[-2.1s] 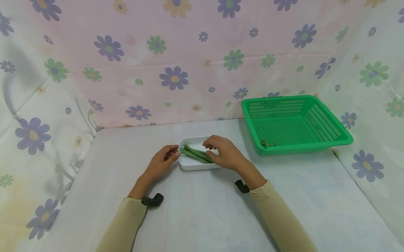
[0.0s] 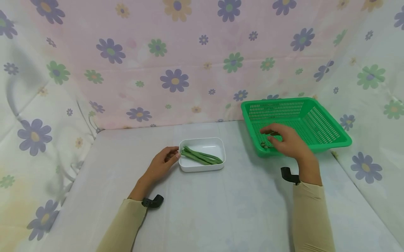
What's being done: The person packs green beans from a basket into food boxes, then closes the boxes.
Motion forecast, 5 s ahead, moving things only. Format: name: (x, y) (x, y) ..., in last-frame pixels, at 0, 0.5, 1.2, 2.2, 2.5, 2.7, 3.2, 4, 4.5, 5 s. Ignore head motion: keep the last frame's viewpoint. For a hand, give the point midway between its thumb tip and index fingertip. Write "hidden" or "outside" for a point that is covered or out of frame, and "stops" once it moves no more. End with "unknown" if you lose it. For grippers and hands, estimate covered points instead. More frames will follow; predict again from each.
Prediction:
green bean: hidden hidden hidden (272, 144) (272, 144) (271, 142) (267, 137) (257, 127) (243, 128) (223, 131)
right hand: (260, 135) (260, 143) (259, 143) (258, 143) (258, 141) (258, 140) (256, 134) (249, 126) (235, 129) (217, 132)

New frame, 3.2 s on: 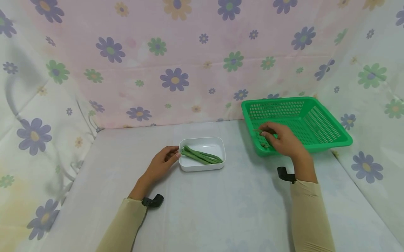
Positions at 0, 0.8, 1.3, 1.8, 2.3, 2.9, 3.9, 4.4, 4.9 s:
green bean: (268, 137) (257, 126) (244, 127) (223, 130) (212, 135) (204, 140) (200, 152) stops
right hand: (256, 133) (249, 125) (235, 128) (217, 131) (205, 136) (198, 141) (198, 153) (200, 152) (210, 144)

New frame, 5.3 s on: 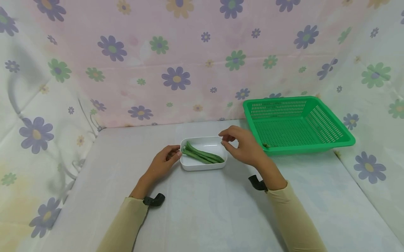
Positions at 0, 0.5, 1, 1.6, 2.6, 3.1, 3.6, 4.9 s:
right hand: (217, 140) (233, 130) (255, 123) (268, 133) (263, 143) (261, 143) (263, 143) (259, 141)

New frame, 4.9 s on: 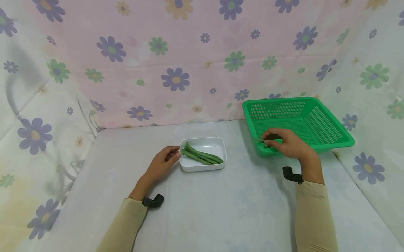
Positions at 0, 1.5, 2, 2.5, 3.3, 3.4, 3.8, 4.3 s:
green bean: (271, 143) (260, 123) (247, 123) (224, 129) (206, 139) (205, 140) (204, 145) (202, 149)
right hand: (259, 142) (254, 123) (242, 125) (220, 131) (201, 141) (200, 142) (199, 146) (200, 151)

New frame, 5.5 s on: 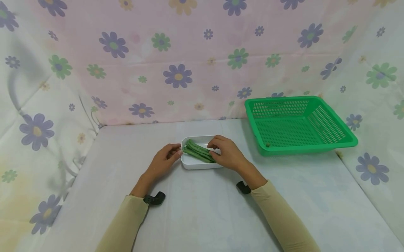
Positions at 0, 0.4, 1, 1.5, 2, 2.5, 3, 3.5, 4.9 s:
green bean: hidden hidden hidden hidden hidden hidden (276, 145) (276, 144) (266, 137)
right hand: (205, 151) (207, 148) (216, 142) (233, 132) (251, 126) (263, 134) (264, 143) (266, 144) (259, 137)

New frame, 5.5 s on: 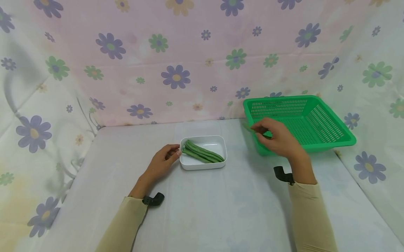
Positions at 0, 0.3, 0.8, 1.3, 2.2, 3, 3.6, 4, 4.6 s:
green bean: (256, 132) (248, 133) (232, 135) (221, 138) (204, 146) (201, 150) stops
right hand: (250, 133) (242, 133) (227, 137) (217, 140) (201, 148) (197, 154) (198, 154) (197, 153) (207, 137)

